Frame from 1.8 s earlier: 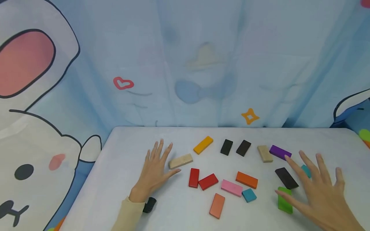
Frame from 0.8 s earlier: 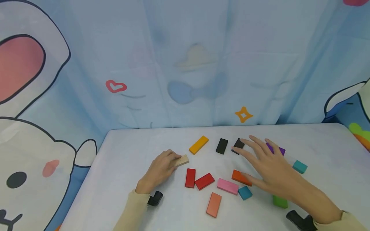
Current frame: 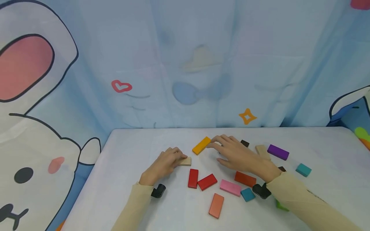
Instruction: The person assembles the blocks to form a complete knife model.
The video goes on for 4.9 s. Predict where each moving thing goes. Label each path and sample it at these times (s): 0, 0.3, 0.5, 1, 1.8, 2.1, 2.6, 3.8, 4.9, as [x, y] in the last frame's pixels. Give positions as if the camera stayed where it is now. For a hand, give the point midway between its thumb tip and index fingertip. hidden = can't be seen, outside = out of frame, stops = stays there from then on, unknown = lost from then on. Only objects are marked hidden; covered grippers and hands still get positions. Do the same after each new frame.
long yellow block: [202, 146] [202, 146] [201, 146] [201, 147] [203, 149] [203, 149] [203, 157] [202, 161] [203, 160]
right hand: [222, 153] [217, 149] [213, 149] [210, 147] [210, 149] [211, 150] [210, 158] [208, 161] [213, 166]

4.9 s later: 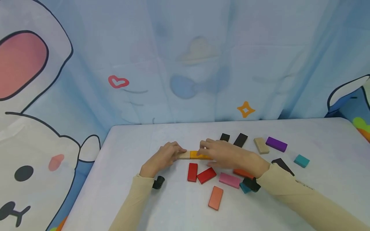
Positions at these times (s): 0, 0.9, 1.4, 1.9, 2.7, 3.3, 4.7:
red block: [193, 172] [193, 172] [191, 176] [193, 175] [230, 152] [227, 154] [223, 155]
right hand: [212, 159] [201, 170] [200, 172] [204, 173] [236, 155] [232, 154] [227, 153]

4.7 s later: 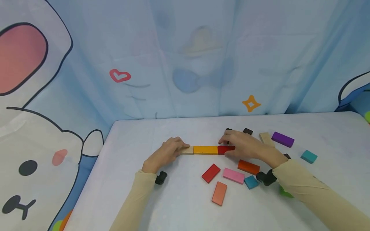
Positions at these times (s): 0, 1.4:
right hand: [232, 148] [235, 139]

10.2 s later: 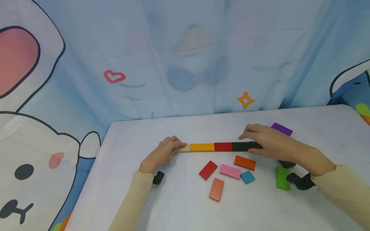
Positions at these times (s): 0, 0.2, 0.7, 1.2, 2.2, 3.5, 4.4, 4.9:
bright orange block: [245, 163] [245, 163] [243, 162] [244, 162] [225, 156] stops
right hand: [252, 147] [245, 152] [245, 163] [245, 162] [228, 155] [228, 156] [228, 155] [222, 163]

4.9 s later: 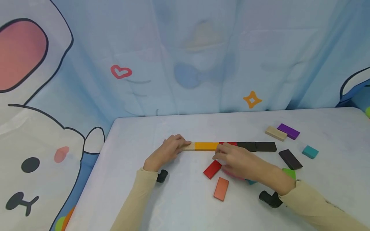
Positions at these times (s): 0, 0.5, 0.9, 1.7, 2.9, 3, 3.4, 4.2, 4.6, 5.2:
red block: [212, 169] [211, 171] [212, 170] [209, 155] stops
right hand: [227, 163] [218, 172] [218, 172] [214, 155] [216, 154] [216, 153] [229, 150] [241, 172] [238, 171] [237, 166]

